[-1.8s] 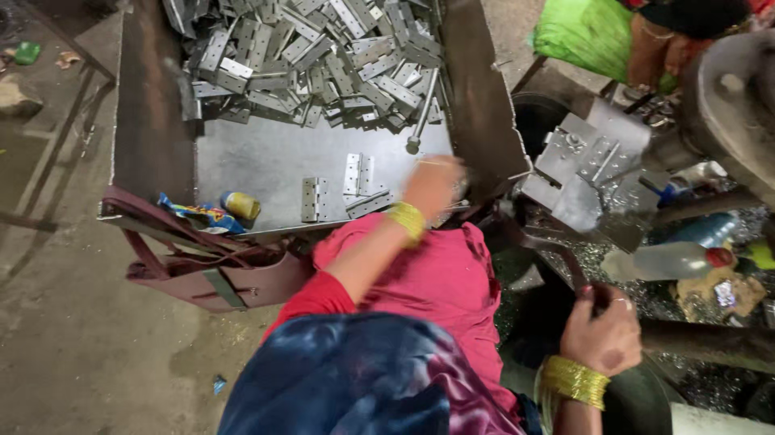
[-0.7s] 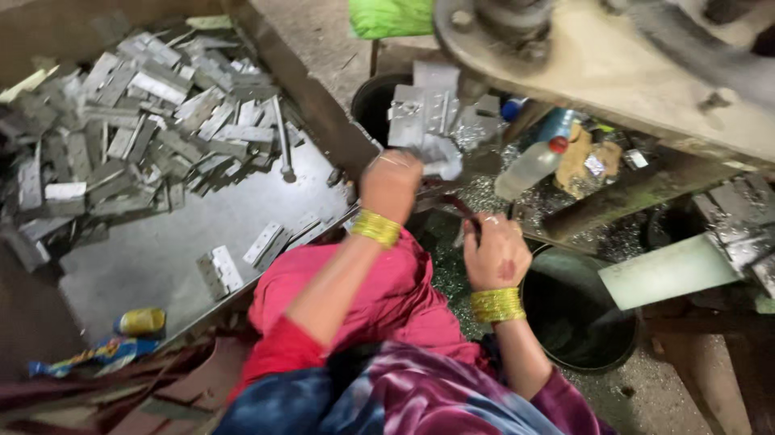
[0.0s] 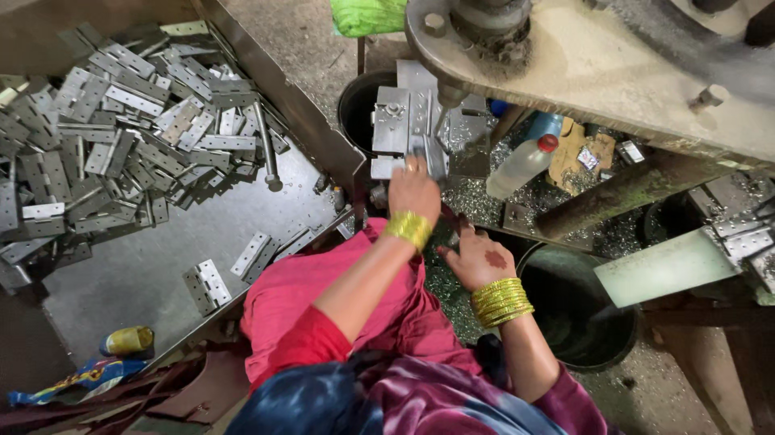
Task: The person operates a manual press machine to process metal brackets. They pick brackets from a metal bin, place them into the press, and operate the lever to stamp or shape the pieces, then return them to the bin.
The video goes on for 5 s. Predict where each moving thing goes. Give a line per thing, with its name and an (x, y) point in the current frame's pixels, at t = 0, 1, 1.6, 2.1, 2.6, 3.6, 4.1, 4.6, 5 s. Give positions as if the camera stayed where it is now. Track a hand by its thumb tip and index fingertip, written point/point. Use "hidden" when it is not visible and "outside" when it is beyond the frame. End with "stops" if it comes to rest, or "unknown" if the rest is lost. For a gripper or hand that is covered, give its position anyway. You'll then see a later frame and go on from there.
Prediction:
curved metal press lever: (451, 217) (453, 235) (452, 244) (450, 203) (456, 219) (449, 255) (452, 246) (454, 228) (456, 223)
steel hinge: (426, 150) (418, 119) (420, 103) (428, 145) (431, 152) (419, 146) (416, 123) (416, 108) (421, 96)
left hand: (430, 187)/(423, 181) (422, 147)/(418, 144) (422, 135)/(418, 126) (423, 182)/(417, 156) (448, 159)/(444, 156) (423, 171)/(415, 161) (422, 158)/(417, 154) (419, 137)/(416, 130) (428, 128)/(424, 110)
right hand: (444, 250)/(468, 231) (450, 262)/(467, 261) (444, 273)/(459, 269) (462, 206)/(478, 188) (462, 217)/(474, 208) (449, 271)/(465, 268) (448, 271)/(464, 267) (452, 264)/(470, 265) (466, 248)/(489, 254)

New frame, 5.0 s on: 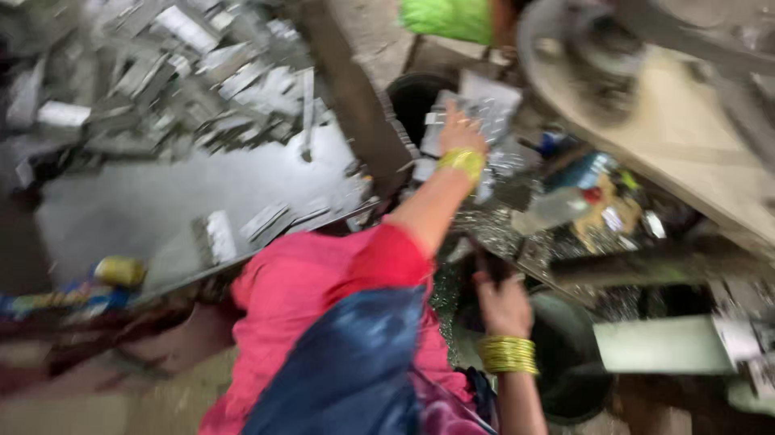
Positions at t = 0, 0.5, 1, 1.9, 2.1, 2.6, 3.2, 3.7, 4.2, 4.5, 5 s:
curved metal press lever: (476, 251) (466, 226) (468, 234) (469, 236) (480, 250) (471, 247) (462, 275) (466, 268) (469, 261) (467, 271) (493, 243)
steel hinge: (482, 121) (488, 106) (488, 106) (488, 106) (488, 106) (488, 106) (488, 106) (488, 106) (488, 106) hidden hidden
steel hinge: (266, 224) (280, 215) (272, 206) (384, 190) (456, 187) (466, 161) (471, 148) (473, 134) (474, 130) (479, 128) (469, 172)
left hand: (479, 154)/(479, 135) (281, 207)/(258, 180) (263, 224)/(257, 207) (369, 194)/(363, 178) (464, 214)/(457, 208) (470, 190)/(458, 183) (470, 183)/(466, 174) (465, 173)/(464, 161) (466, 162)/(465, 151) (469, 160)/(468, 147) (460, 212)/(458, 175)
right hand: (480, 279)/(499, 290) (496, 247)/(512, 239) (495, 255)/(508, 247) (488, 260)/(500, 255) (489, 268)/(500, 259) (474, 276)/(487, 270) (457, 296)/(472, 297) (455, 294)/(468, 289) (458, 291)/(471, 295) (451, 298)/(467, 297) (519, 237)/(545, 227)

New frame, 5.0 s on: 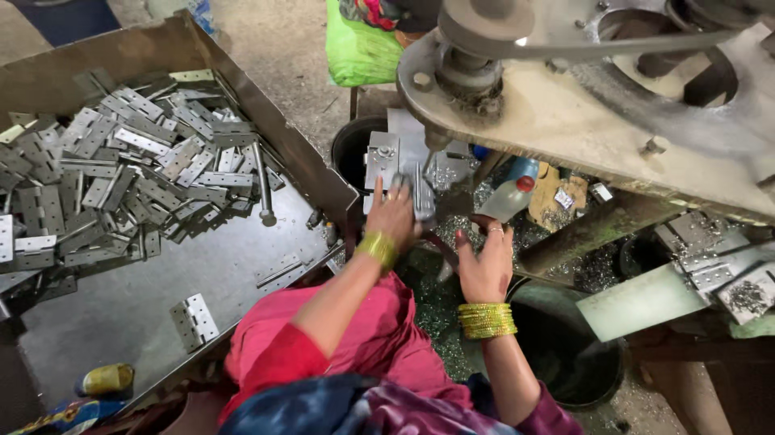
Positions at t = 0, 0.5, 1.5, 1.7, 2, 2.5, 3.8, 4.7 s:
curved metal press lever: (441, 244) (446, 254) (440, 249) (434, 244) (433, 244) (440, 281) (446, 264) (407, 224)
steel hinge: (417, 191) (420, 186) (414, 193) (414, 195) (414, 194) (413, 187) (408, 154) (412, 147)
steel hinge: (279, 271) (279, 271) (279, 271) (279, 271) (279, 271) (279, 271) (279, 271) (271, 252)
left hand: (416, 227)/(405, 196) (444, 198)/(441, 202) (423, 231)/(420, 217) (417, 215)/(411, 213) (414, 211)/(409, 210) (420, 208)/(412, 208) (412, 183)/(408, 171) (268, 251)/(264, 239)
right hand: (459, 233)/(479, 218) (461, 235)/(471, 225) (456, 238)/(465, 228) (447, 245)/(459, 234) (438, 249)/(453, 234) (443, 298)/(459, 296) (448, 296)/(461, 291) (441, 204)/(452, 198)

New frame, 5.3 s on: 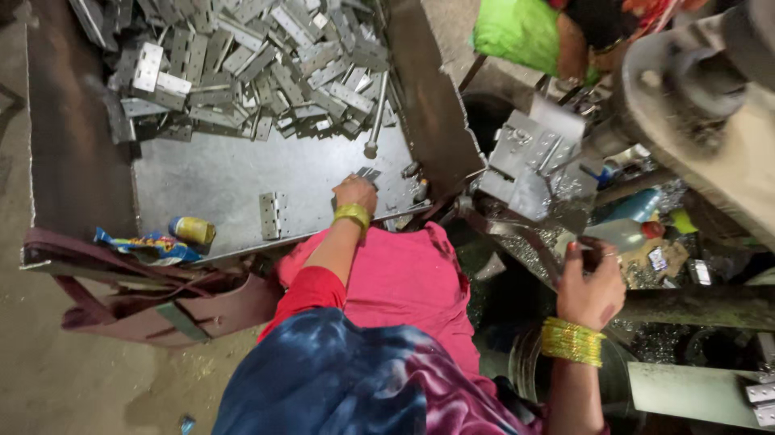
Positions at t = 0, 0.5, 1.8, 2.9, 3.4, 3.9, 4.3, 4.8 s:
curved metal press lever: (530, 239) (536, 247) (517, 278) (507, 286) (543, 254) (552, 271) (553, 265) (516, 281)
steel hinge: (367, 179) (362, 178) (535, 183) (549, 153) (547, 173) (569, 183) (533, 205) (536, 185)
left hand: (365, 188)/(356, 182) (353, 184)/(354, 180) (524, 217)/(523, 202) (536, 178)/(536, 163) (535, 197)/(532, 176) (555, 182)/(559, 187) (522, 228)/(516, 220) (538, 210)/(525, 197)
right hand: (573, 244)/(585, 243) (568, 254)/(584, 251) (508, 304)/(520, 303) (496, 306)/(509, 309) (567, 266)/(593, 259) (574, 267)/(591, 261) (575, 261)/(591, 256) (509, 301)/(524, 297)

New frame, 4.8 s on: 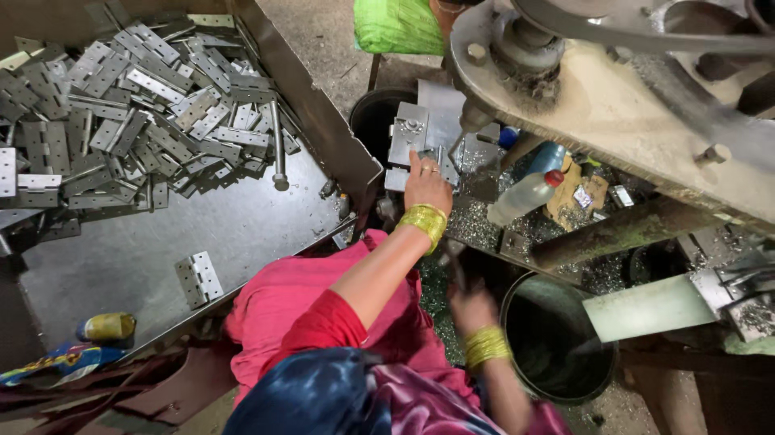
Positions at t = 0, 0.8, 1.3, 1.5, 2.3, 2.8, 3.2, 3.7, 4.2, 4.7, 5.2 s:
curved metal press lever: (454, 260) (457, 248) (452, 265) (455, 259) (434, 215) (447, 230) (465, 247) (454, 267) (458, 266) (460, 246) (454, 262)
steel hinge: (440, 166) (433, 140) (442, 128) (440, 132) (440, 122) stops
steel hinge: (199, 278) (199, 278) (199, 278) (199, 278) (192, 280) (362, 197) (438, 176) (437, 166) (437, 158) (437, 142) (441, 130)
left hand: (447, 188)/(434, 179) (438, 169)/(432, 157) (441, 158)/(435, 142) (443, 158)/(436, 145) (188, 254)/(185, 248) (349, 228)/(354, 221) (449, 210)/(442, 206) (440, 197)/(431, 187) (436, 185)/(431, 177) (440, 169)/(433, 168) (440, 160)/(436, 147)
right hand: (452, 282)/(467, 272) (461, 282)/(465, 280) (450, 286)/(464, 287) (449, 291)/(463, 291) (470, 234)/(479, 235) (463, 245)/(477, 242) (451, 267)/(476, 246) (448, 292)/(464, 286) (451, 288)/(467, 289) stops

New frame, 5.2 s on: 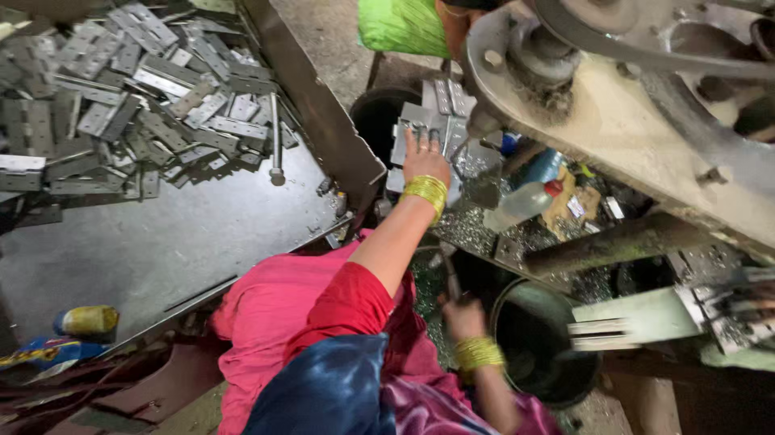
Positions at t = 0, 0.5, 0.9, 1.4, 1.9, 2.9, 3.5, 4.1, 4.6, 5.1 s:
curved metal press lever: (448, 268) (457, 236) (462, 248) (464, 259) (453, 240) (446, 273) (456, 257) (450, 215) (464, 215) (461, 209)
steel hinge: (443, 137) (443, 152) (439, 195) (453, 180) (437, 170) (440, 145) (449, 124) (454, 101) stops
bunch of steel hinges: hidden hidden hidden hidden hidden hidden hidden (222, 130) (190, 160) (165, 200)
left hand: (440, 166)/(436, 152) (435, 172)/(433, 164) (424, 215)/(428, 205) (458, 203)/(456, 205) (444, 194)/(432, 190) (442, 171)/(437, 165) (442, 143)/(438, 142) (277, 152)/(277, 139) (241, 197)/(227, 171) (227, 142)/(213, 117)
right hand: (446, 290)/(461, 293) (482, 237)/(501, 228) (488, 240)/(496, 233) (484, 251)/(489, 245) (466, 260)/(477, 254) (444, 295)/(460, 293) (457, 280)/(474, 280) (485, 224)/(494, 219) (504, 218)/(506, 218) (507, 210)/(509, 208)

